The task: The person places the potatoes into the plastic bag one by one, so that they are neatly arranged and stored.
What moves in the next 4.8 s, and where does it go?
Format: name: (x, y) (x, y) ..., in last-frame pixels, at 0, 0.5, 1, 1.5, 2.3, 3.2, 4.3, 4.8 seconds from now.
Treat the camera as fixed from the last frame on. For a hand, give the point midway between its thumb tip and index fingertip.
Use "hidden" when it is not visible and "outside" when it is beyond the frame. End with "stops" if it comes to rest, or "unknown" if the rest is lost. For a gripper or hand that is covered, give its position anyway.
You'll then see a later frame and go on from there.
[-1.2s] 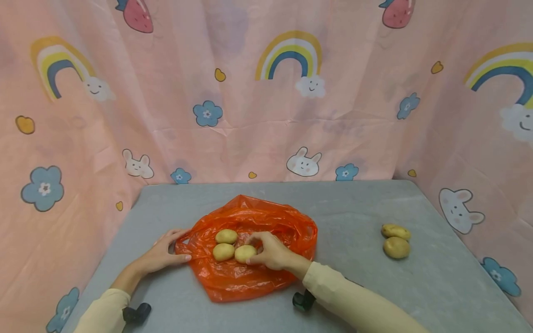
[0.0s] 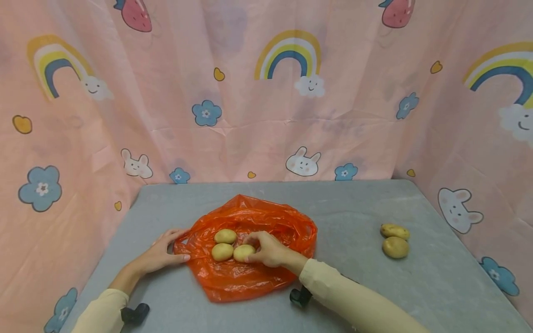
right hand: (251, 252) (251, 252) (250, 246) (259, 235) (300, 227) (380, 193) (405, 215) (405, 228)

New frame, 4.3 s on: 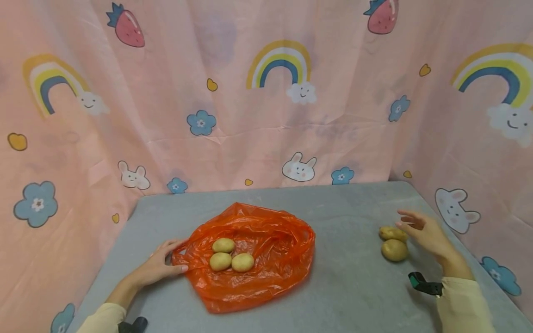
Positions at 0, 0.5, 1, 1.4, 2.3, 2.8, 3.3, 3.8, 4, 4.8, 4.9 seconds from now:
elongated yellow potato: (392, 233) (393, 233) (392, 233) (399, 220) (376, 204) (353, 204) (320, 209) (295, 219) (286, 222) (260, 225) (257, 225)
right hand: (402, 216) (403, 230) (401, 230) (408, 219) (385, 203) (362, 204) (330, 209) (305, 219) (295, 221) (268, 224) (266, 225)

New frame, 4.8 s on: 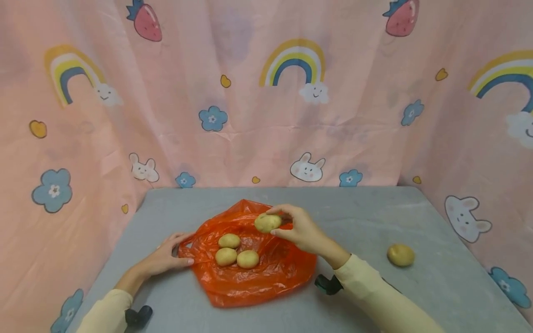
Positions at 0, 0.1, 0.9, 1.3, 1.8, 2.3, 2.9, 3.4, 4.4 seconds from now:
elongated yellow potato: (268, 223) (266, 224) (257, 231) (255, 237) (253, 238) (253, 240) stops
right hand: (275, 222) (273, 223) (266, 231) (265, 236) (263, 237) (262, 239) (261, 240) (260, 240) (270, 228)

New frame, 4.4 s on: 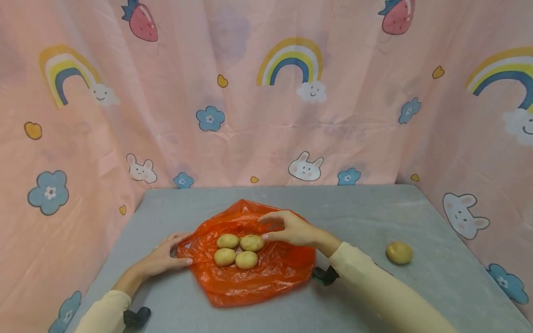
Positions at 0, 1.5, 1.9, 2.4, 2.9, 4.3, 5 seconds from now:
right hand: (268, 228) (339, 226) (353, 225) (379, 224) (394, 227) (403, 249) (399, 245)

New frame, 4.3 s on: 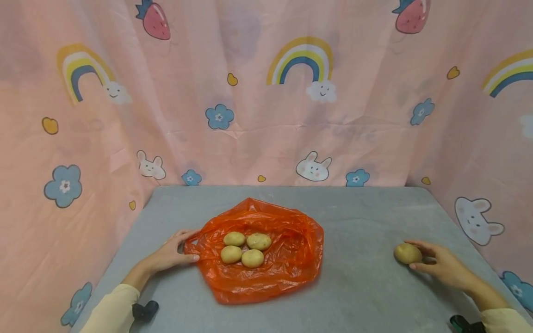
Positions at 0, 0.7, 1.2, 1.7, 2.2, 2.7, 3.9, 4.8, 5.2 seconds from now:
round brownish potato: (407, 253) (404, 252) (388, 247) (372, 245) (360, 242) (346, 239) (303, 235) (276, 247) (277, 251)
right hand: (411, 253) (408, 249) (391, 245) (375, 242) (364, 239) (349, 237) (307, 234) (281, 247) (283, 251)

